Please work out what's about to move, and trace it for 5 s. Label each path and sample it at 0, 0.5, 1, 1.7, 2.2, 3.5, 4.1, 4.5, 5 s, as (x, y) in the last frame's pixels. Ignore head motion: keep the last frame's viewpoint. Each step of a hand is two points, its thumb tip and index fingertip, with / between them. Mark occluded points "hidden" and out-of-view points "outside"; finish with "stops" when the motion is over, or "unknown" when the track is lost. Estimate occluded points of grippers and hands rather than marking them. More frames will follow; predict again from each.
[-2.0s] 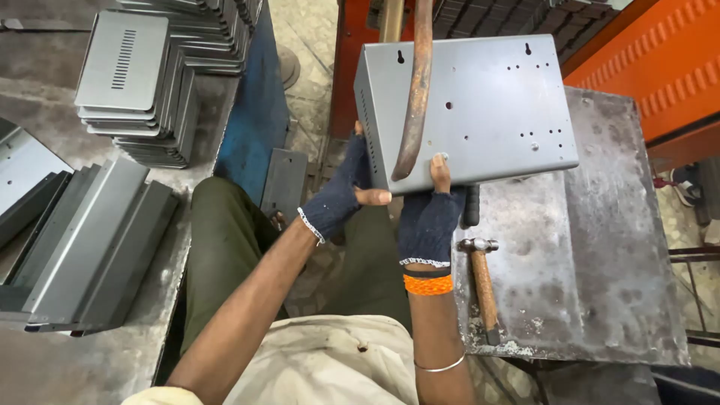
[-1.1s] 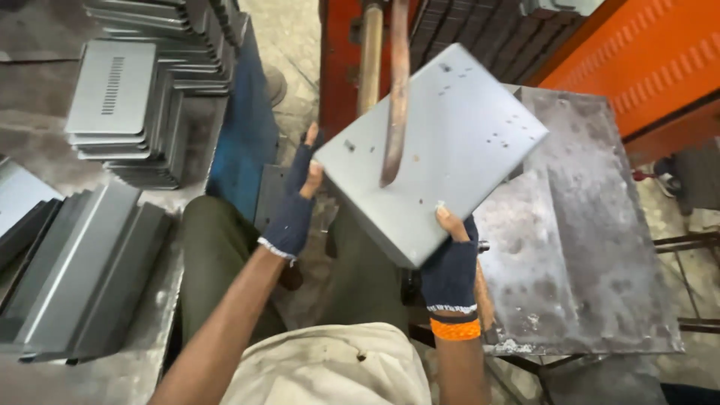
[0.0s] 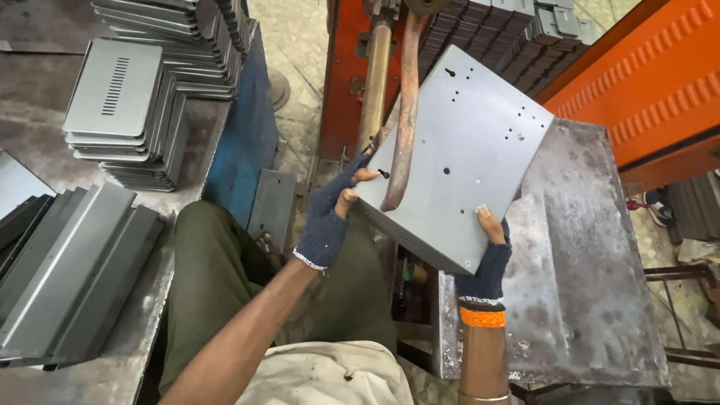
gray metal enclosure with vented end: (452, 160) (452, 167) (453, 140) (444, 138) (395, 134) (404, 167) (380, 201) (370, 197) (370, 202)
left hand: (360, 187)/(377, 177) (357, 187)/(377, 189) (399, 213)/(390, 174) (375, 209)/(353, 155) (332, 202)/(319, 160) (359, 217)/(347, 175) (336, 232)/(328, 217) (336, 241)/(325, 225) (330, 238)/(327, 242)
right hand: (471, 205)/(472, 200) (486, 223)/(483, 207) (503, 180)/(496, 180) (489, 177)/(484, 167) (445, 176)/(431, 170) (395, 206)/(396, 203) (452, 277)/(460, 279) (385, 289)/(394, 258) (400, 276)/(401, 261)

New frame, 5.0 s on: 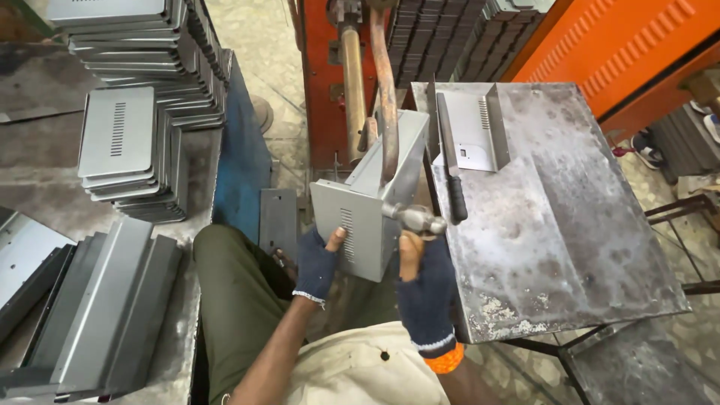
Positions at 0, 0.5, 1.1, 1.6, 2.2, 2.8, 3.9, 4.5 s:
gray metal enclosure with vented end: (371, 194) (385, 173) (375, 172) (377, 174) (385, 173) (365, 183) (395, 209) (440, 161)
ball-peen hammer with wooden handle: (412, 250) (476, 249) (507, 262) (520, 253) (478, 264) (486, 266) hidden (481, 279)
left hand: (340, 233)/(338, 239) (321, 204)/(345, 191) (323, 212)/(338, 201) (324, 212)/(343, 201) (330, 197)/(348, 199) (320, 191)/(337, 211) (358, 167)/(345, 141) (368, 208)/(350, 155)
right hand: (412, 244)/(410, 232) (441, 250)/(445, 229) (454, 253)/(461, 244) (466, 245)/(467, 229) (457, 256)/(452, 255) (483, 268)/(481, 255) (395, 157)/(405, 178) (397, 148)/(413, 163)

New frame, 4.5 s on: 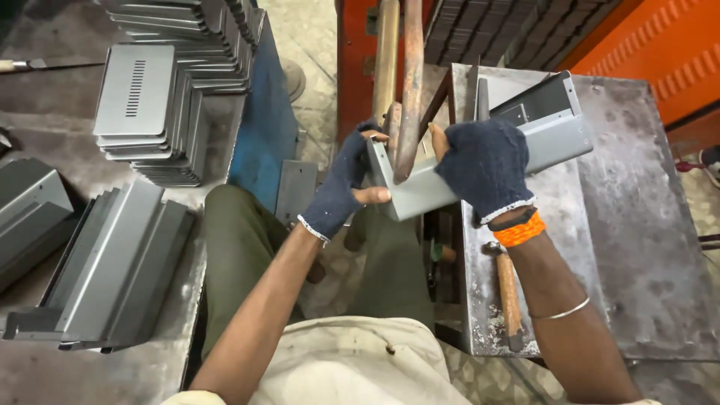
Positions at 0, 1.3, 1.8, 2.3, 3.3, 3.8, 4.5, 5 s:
gray metal enclosure with vented end: (484, 152) (491, 141) (477, 132) (474, 163) (314, 144) (313, 124) (318, 118) (319, 118)
left hand: (396, 194)/(384, 133) (401, 183)/(387, 131) (334, 135)/(383, 129) (359, 149)/(382, 129) (374, 140)/(350, 156) (371, 124)/(350, 133) (373, 120)/(355, 131) (370, 128)/(355, 131)
right hand: (437, 131)/(452, 149) (445, 134)/(456, 142) (430, 128)/(445, 136) (439, 143)/(452, 154) (408, 210)/(430, 156) (391, 200)/(416, 140) (398, 186)/(421, 140) (400, 192)/(423, 146)

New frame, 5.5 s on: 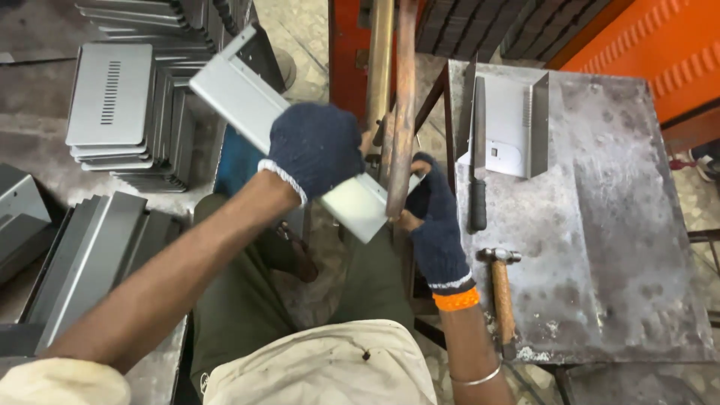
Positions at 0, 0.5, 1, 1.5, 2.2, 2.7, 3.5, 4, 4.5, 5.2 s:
gray metal enclosure with vented end: (302, 137) (300, 153) (290, 132) (297, 178) (331, 287) (353, 309) (372, 307) outside outside (655, 361)
ball-peen hammer with wooden handle: (502, 299) (502, 299) (502, 299) (502, 299) (478, 331) (472, 343) (486, 267) (519, 310) stops
left hand: (353, 150)/(342, 150) (363, 136)/(349, 131) (365, 140)/(348, 140) (359, 152)/(342, 155) (343, 202)/(329, 224) (355, 210)/(331, 230) (366, 215)/(350, 237) (499, 308)/(462, 331) (520, 352)/(537, 336) (314, 229)/(317, 215)
right hand: (387, 210)/(407, 160) (428, 174)/(410, 151) (454, 179)/(402, 157) (444, 179)/(417, 159) (464, 295)/(467, 288) (461, 315)/(461, 310) (482, 278)/(499, 250) (571, 281)/(521, 285) (589, 272)/(587, 290) (381, 274)/(387, 266)

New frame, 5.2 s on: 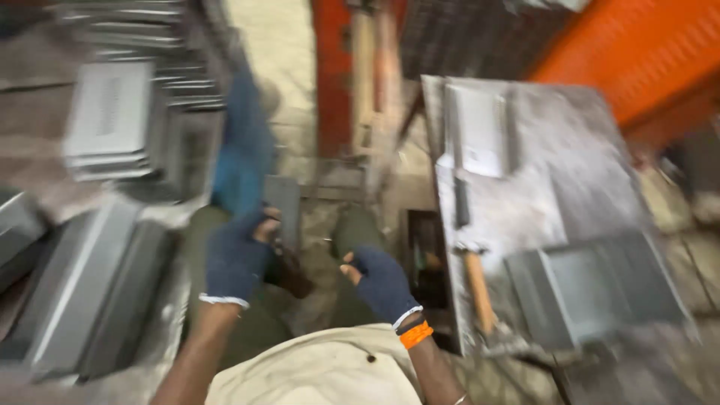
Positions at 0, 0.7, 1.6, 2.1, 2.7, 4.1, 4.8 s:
flat file with black handle: (459, 161) (419, 147) (348, 228) (346, 225) (339, 214) (352, 196) (386, 200)
left hand: (270, 230)/(272, 218) (89, 332)/(24, 313) (331, 113)/(344, 119) (329, 117)/(340, 126) (328, 101)/(330, 117) (335, 71)/(336, 67) (305, 89)/(309, 85)
right hand: (344, 270)/(349, 261) (424, 196)/(435, 176) (354, 322)/(354, 258) (354, 274)/(335, 283) (338, 255)/(325, 262) (357, 211)/(343, 222) (386, 226)/(372, 228)

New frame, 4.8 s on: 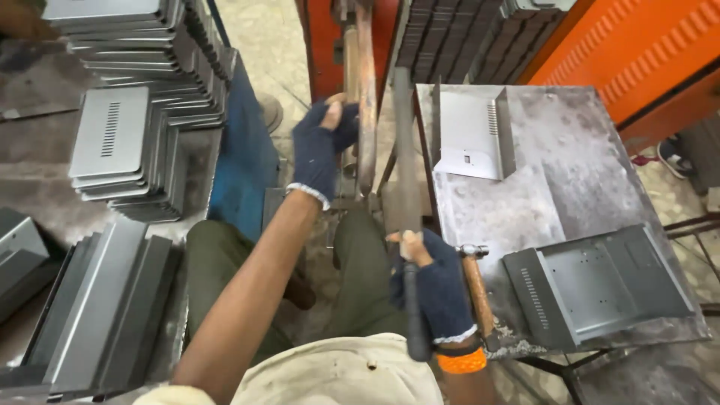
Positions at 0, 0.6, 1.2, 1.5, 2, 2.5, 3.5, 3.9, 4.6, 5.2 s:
flat file with black handle: (409, 214) (452, 152) (405, 158) (405, 158) (405, 158) (405, 158) (405, 158) hidden hidden hidden
bent gray sheet-metal chassis with holes: (101, 301) (101, 301) (82, 292) outside (79, 120) (223, 126) (433, 74) (436, 173) (406, 190) (409, 190)
small gray vented metal panel: (110, 130) (110, 130) (110, 130) (110, 130) (110, 130) (112, 102) (186, 253) (296, 240) (313, 239) (329, 224)
left hand: (336, 106)/(339, 102) (301, 174)/(301, 175) (132, 326)/(70, 319) (75, 332)/(28, 317) (22, 163)/outside (108, 118)/(100, 112) (91, 237)/(159, 180) (260, 208)/(303, 192) (301, 232)/(341, 230) (301, 198)/(331, 207)
right hand: (408, 239)/(395, 241) (444, 194)/(459, 173) (266, 257)/(260, 240) (131, 291)/(67, 242) (205, 204)/(252, 154) (264, 173)/(306, 155) (489, 162)/(516, 122) (450, 210)/(449, 199) (403, 244)/(400, 228) (405, 244)/(402, 228)

